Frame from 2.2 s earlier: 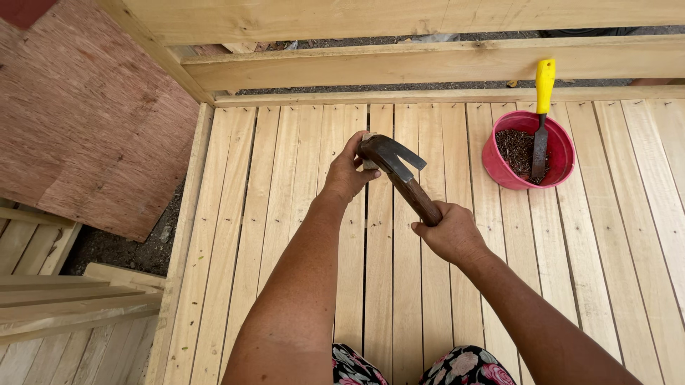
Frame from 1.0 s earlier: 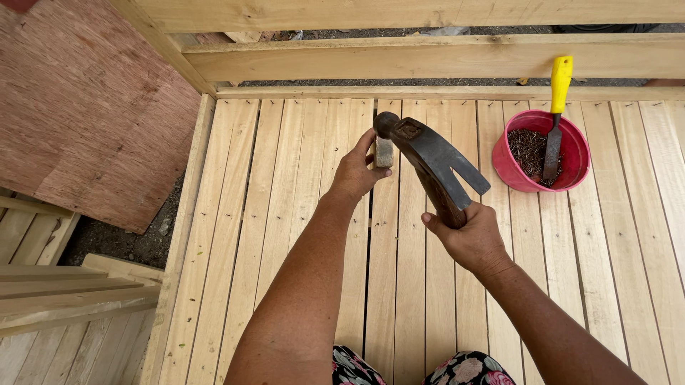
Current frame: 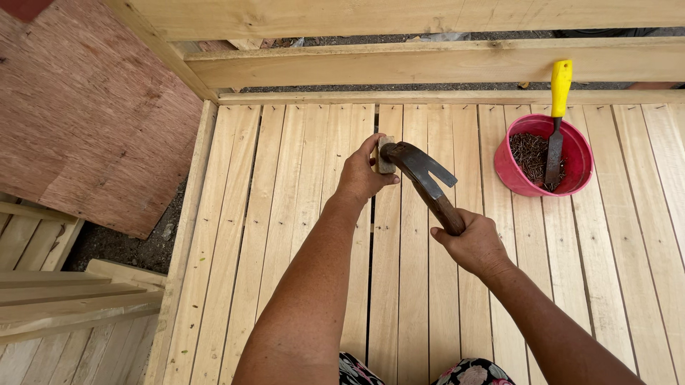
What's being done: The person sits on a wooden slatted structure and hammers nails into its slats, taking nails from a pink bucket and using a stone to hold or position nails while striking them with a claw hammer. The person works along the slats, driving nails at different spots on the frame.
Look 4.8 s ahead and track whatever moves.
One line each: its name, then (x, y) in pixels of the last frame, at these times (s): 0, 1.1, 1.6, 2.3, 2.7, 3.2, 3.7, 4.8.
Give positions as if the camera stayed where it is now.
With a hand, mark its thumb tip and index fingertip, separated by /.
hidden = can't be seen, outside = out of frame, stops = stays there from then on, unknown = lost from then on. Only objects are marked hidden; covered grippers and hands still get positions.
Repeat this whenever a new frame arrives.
claw hammer with wooden handle: (429, 190) (421, 241) (432, 239) (418, 241) (416, 245) (427, 245) (429, 223) (419, 225)
tapered wooden wedge: (384, 158) (389, 152) (390, 153) (387, 155) (386, 155) (392, 159) (390, 188) (385, 209)
left hand: (399, 182)/(384, 134) (403, 180)/(389, 135) (404, 181)/(388, 136) (402, 180)/(385, 134) (401, 178)/(384, 134) (409, 180)/(388, 141) (399, 174)/(398, 182) (392, 196)/(389, 199)
right hand: (431, 232)/(444, 231) (427, 275)/(437, 279) (426, 272)/(440, 275) (428, 281)/(437, 283) (432, 283)/(440, 277) (415, 271)/(430, 278) (411, 249)/(422, 253) (402, 254)/(412, 258)

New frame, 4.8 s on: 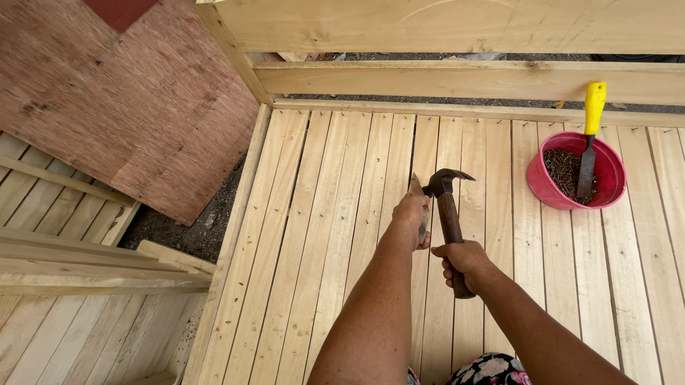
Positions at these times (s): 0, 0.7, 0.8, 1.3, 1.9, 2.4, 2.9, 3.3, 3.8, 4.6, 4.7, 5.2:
claw hammer with wooden handle: (451, 225) (446, 227) (448, 229) (442, 232) (442, 215) (421, 177) (433, 185) (438, 187) (448, 153) (423, 171) (428, 167) (426, 164)
tapered wooden wedge: (420, 207) (372, 204) (370, 205) (364, 206) (379, 187) (377, 190) (383, 183) (391, 144) (391, 143) (386, 154) stops
left hand: (428, 196)/(423, 199) (371, 197)/(376, 197) (369, 196)/(375, 199) (360, 200)/(369, 201) (377, 174)/(379, 186) (375, 176)/(378, 187) (384, 160)/(380, 166) (401, 169)/(385, 126) (404, 166)/(391, 124) (400, 172)/(386, 131) stops
right hand: (432, 250)/(442, 255) (432, 257)/(443, 261) (433, 257)/(444, 261) (429, 260)/(438, 264) (429, 246)/(440, 248) (415, 210)/(426, 210) (423, 217)/(434, 219) (427, 221)/(438, 221) (427, 195)/(440, 200) (428, 215)/(441, 220) (423, 210)/(437, 216) (423, 205)/(435, 204)

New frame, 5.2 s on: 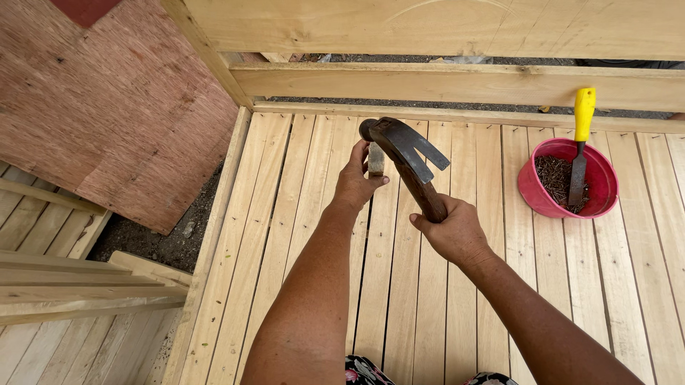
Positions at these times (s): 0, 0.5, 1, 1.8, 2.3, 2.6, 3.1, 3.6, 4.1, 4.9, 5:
claw hammer with wooden handle: (415, 174) (423, 165) (413, 186) (411, 187) (434, 226) (405, 251) (412, 247) stops
left hand: (388, 184)/(374, 140) (387, 184)/(374, 142) (389, 186)/(377, 143) (388, 188)/(376, 144) (386, 187)/(374, 142) (386, 188)/(373, 142) (387, 186)/(375, 142) (389, 187)/(375, 143) (389, 186)/(374, 142) (388, 176)/(375, 162) (383, 176)/(374, 162)
right hand: (412, 218)/(425, 216) (409, 211)/(426, 219) (416, 232)/(429, 232) (414, 233)/(427, 238) (416, 256)/(430, 255) (414, 289)/(423, 290) (419, 286)/(428, 289) (418, 283)/(427, 284) (414, 277)/(423, 278) (433, 280)/(436, 280) (432, 278)/(436, 277)

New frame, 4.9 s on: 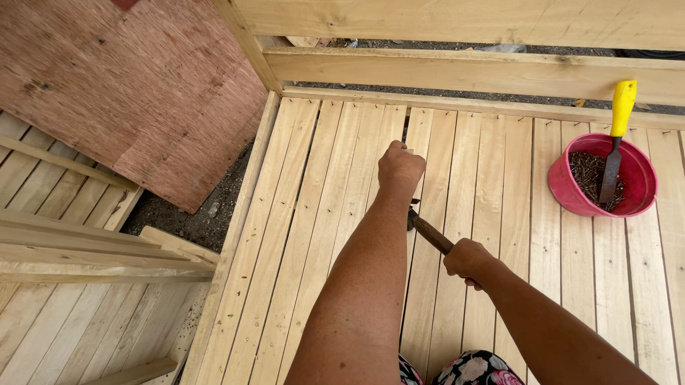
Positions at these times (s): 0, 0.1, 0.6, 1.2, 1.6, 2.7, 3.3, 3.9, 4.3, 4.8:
claw hammer with wooden handle: (432, 235) (434, 237) (434, 235) (434, 233) (427, 236) (429, 244) (426, 239) (410, 232) (416, 234) (427, 233)
tapered wooden wedge: (408, 153) (403, 154) (395, 163) (397, 164) (399, 164) (408, 163) (402, 178) (395, 186) (409, 187) (405, 203)
left hand: (415, 165)/(402, 150) (410, 164)/(402, 150) (398, 175)/(393, 157) (402, 177)/(396, 159) (406, 175)/(399, 160) (426, 179)/(418, 161) (408, 200)/(411, 168) (402, 218)/(407, 192) (424, 175)/(410, 178) (420, 207)/(411, 207)
right hand: (453, 270)/(457, 270) (453, 268)/(457, 267) (456, 263)/(459, 261) (448, 265)/(452, 264) (434, 269)/(438, 269) (429, 269)/(433, 269) (410, 262)/(419, 267) (397, 248)/(391, 256) (399, 248)/(403, 255) (411, 257)/(413, 264)

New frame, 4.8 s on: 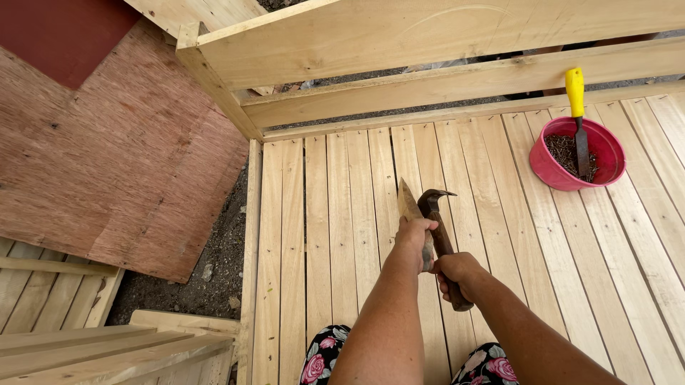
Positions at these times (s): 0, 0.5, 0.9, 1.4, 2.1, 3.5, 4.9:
claw hammer with wooden handle: (442, 242) (412, 242) (373, 246) (359, 250) (339, 222) (287, 191) (302, 176)
tapered wooden wedge: (414, 218) (324, 211) (280, 228) (262, 230) (266, 181) (267, 184) (271, 171)
left hand: (431, 218)/(419, 220) (332, 211)/(319, 207) (285, 223)/(287, 226) (265, 220)/(274, 229) (294, 196)/(267, 160) (285, 196)/(267, 166) (291, 181)/(270, 165)
right hand: (433, 269)/(438, 275) (400, 268)/(414, 274) (369, 274)/(380, 277) (356, 279)/(366, 282) (339, 256)/(352, 253) (299, 227)/(314, 223) (323, 215)/(329, 205)

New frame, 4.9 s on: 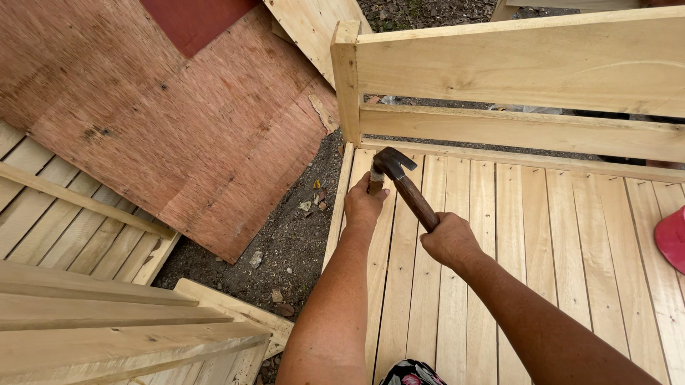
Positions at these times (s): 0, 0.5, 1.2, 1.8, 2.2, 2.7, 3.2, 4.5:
claw hammer with wooden handle: (411, 195) (401, 198) (412, 200) (408, 200) (405, 188) (396, 175) (399, 178) (383, 189)
left hand: (388, 195)/(368, 173) (381, 192)/(366, 165) (381, 194)/(368, 168) (380, 194)/(366, 168) (379, 188)/(366, 167) (382, 189)/(365, 166) (368, 255)/(358, 228) (362, 249)/(360, 230)
right hand: (426, 241)/(430, 231) (418, 244)/(424, 238) (426, 245)/(430, 237) (425, 247)/(427, 239) (424, 232)/(431, 224) (418, 219)/(420, 212) (420, 221)/(421, 213) (398, 223)/(412, 223)

